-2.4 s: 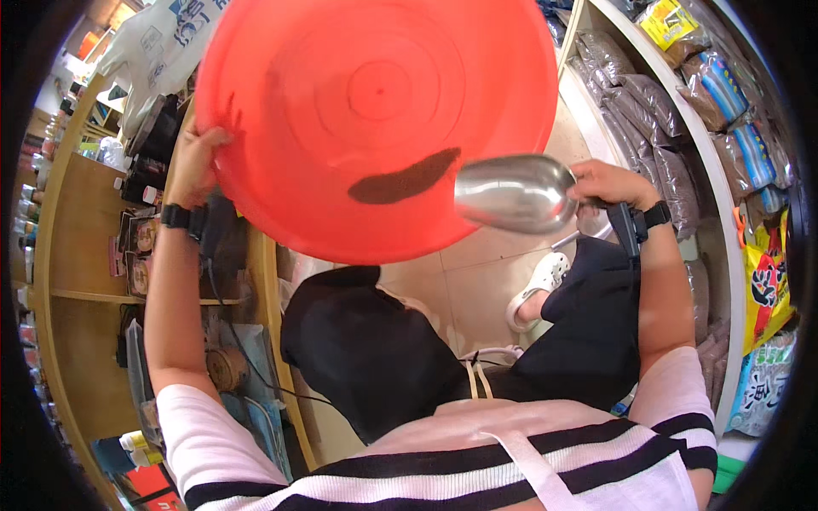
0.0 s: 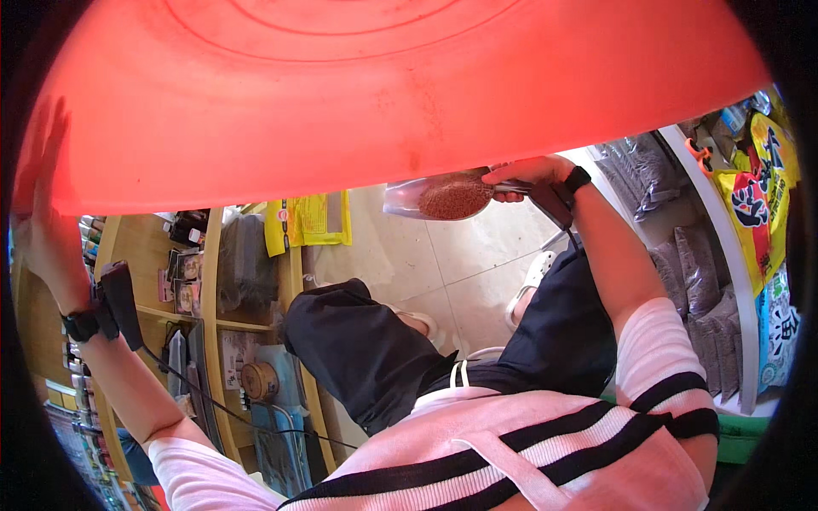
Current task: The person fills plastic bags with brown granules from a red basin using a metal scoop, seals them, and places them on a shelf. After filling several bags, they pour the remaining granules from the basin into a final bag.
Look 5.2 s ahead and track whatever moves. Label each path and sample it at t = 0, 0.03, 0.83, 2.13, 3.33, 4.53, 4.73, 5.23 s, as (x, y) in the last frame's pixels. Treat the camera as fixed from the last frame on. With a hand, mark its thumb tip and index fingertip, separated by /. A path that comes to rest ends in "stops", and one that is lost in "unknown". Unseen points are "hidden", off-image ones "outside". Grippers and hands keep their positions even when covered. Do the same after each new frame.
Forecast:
red plastic basin: hidden hidden (384, 174) (420, 213) stops
metal scoop: (441, 195) (441, 196) (457, 215) (375, 183) (380, 196) (419, 172) hidden hidden
clear plastic zip bag: hidden hidden hidden (324, 320) (366, 208) (363, 235) (362, 231) (381, 219)
right hand: (490, 178)/(498, 185) (490, 179)/(498, 187) (504, 212)/(496, 215) (419, 185)/(420, 188) (415, 184)/(420, 192) (438, 174)/(433, 175) (450, 218)/(452, 211) (408, 201)/(390, 165)

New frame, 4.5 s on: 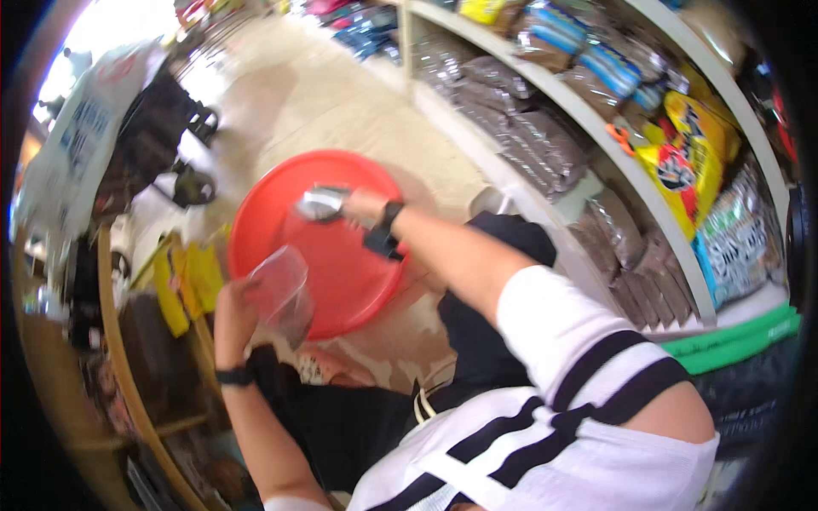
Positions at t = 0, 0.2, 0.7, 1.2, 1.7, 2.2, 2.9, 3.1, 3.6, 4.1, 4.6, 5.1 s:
metal scoop: (323, 204) hidden hidden hidden hidden (340, 271) stops
clear plastic zip bag: (281, 295) (279, 291) (300, 274) (306, 285) (318, 278) (338, 233) (331, 250) (328, 253) (339, 264) (337, 289) (331, 300) (325, 254)
left hand: (252, 305)/(255, 283) (251, 306)/(252, 278) (266, 290)/(275, 261) (270, 287)/(284, 259) (265, 282)/(272, 269) (296, 275)/(288, 268) (274, 277)/(267, 280) (277, 285)/(269, 283) (305, 279)/(303, 275) (325, 273)/(321, 271) (319, 272)/(316, 270) (270, 277)/(267, 280)
right hand: (343, 202)/(337, 204) (359, 245)/(358, 236) (322, 243)/(292, 205) (340, 265)/(332, 254) (336, 251)/(340, 250) (351, 195)/(357, 198) (344, 203)/(349, 207) (346, 212)/(346, 216) (349, 236)/(348, 230) (347, 253)/(348, 247) (333, 257)/(332, 253) (344, 197)/(360, 193)

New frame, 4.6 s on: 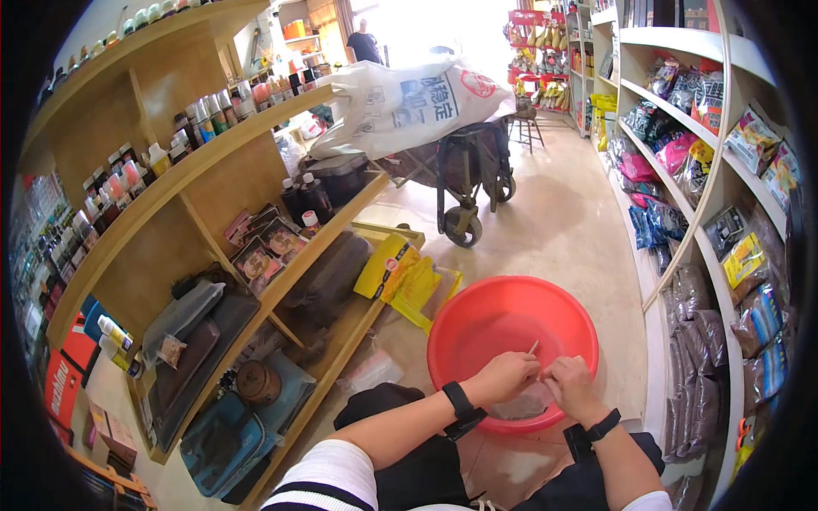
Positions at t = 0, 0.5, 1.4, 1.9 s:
clear plastic zip bag: (521, 400) (547, 372) (581, 365) (286, 365)
left hand: (534, 379)/(533, 376) (501, 350)/(496, 349) (540, 387)/(552, 372) (288, 392)/(294, 380)
right hand: (551, 379)/(553, 376) (590, 352)/(600, 357) (653, 309)/(642, 302) (623, 305)/(606, 305)

